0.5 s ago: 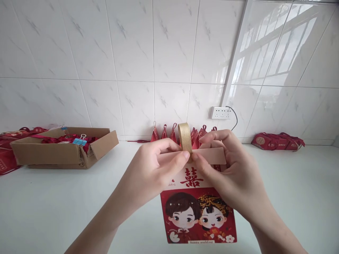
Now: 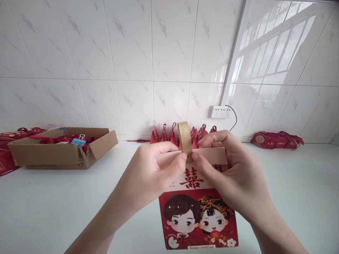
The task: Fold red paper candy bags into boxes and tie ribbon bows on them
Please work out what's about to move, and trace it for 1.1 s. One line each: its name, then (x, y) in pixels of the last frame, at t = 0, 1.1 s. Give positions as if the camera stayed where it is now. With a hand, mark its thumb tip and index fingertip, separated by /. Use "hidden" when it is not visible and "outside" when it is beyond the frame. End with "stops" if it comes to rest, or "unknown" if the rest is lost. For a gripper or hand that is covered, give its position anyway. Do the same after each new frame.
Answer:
red wedding candy box with cartoon couple and gold handle: (195, 198) (194, 181)
left hand: (184, 154)/(177, 169) (178, 147)/(173, 162)
right hand: (195, 154)/(202, 152) (198, 140)/(202, 139)

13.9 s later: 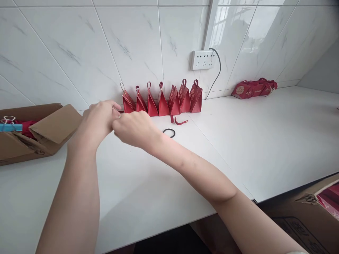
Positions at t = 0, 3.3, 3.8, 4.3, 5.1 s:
red strap handle with gold fastener: (180, 123) (180, 123) (177, 125) (172, 121) (133, 96)
right hand: (130, 124)/(128, 133) (169, 135)/(171, 135) (181, 124)/(179, 125) (160, 119)/(164, 129) (136, 90)/(137, 81)

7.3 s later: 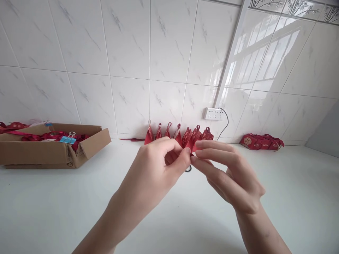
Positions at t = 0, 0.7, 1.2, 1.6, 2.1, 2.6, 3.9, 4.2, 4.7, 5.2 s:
red strap handle with gold fastener: (189, 154) (183, 186) (188, 166) (193, 168) (202, 160) (198, 156) (206, 168) (207, 169) (207, 166) (204, 151)
left hand: (190, 151)/(181, 167) (191, 154)/(191, 156) (186, 150)/(188, 157) (193, 155)/(195, 159) (196, 157)/(198, 167) (186, 143)/(179, 161) (198, 150)/(193, 164) (201, 152)/(196, 165) (201, 152)/(197, 163) (200, 148)/(203, 147)
right hand: (203, 165)/(187, 171) (197, 158)/(197, 159) (200, 150)/(196, 152) (207, 158)/(206, 161) (207, 156)/(209, 161) (224, 150)/(226, 153) (219, 159)/(223, 167) (220, 160)/(220, 169) (220, 162)/(216, 174) (217, 152)/(210, 163)

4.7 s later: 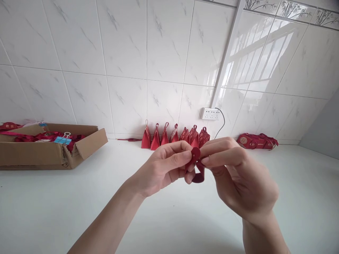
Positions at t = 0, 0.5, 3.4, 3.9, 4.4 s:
red strap handle with gold fastener: (198, 167) (196, 151) (183, 159) (185, 155) (192, 162)
left hand: (193, 152)/(189, 164) (192, 149)/(195, 148) (183, 195)/(177, 216) (173, 150)/(180, 151) (181, 163)/(190, 162)
right hand: (211, 162)/(205, 174) (209, 152)/(201, 163) (186, 151)/(180, 153) (192, 152)/(183, 154) (194, 157)/(191, 163)

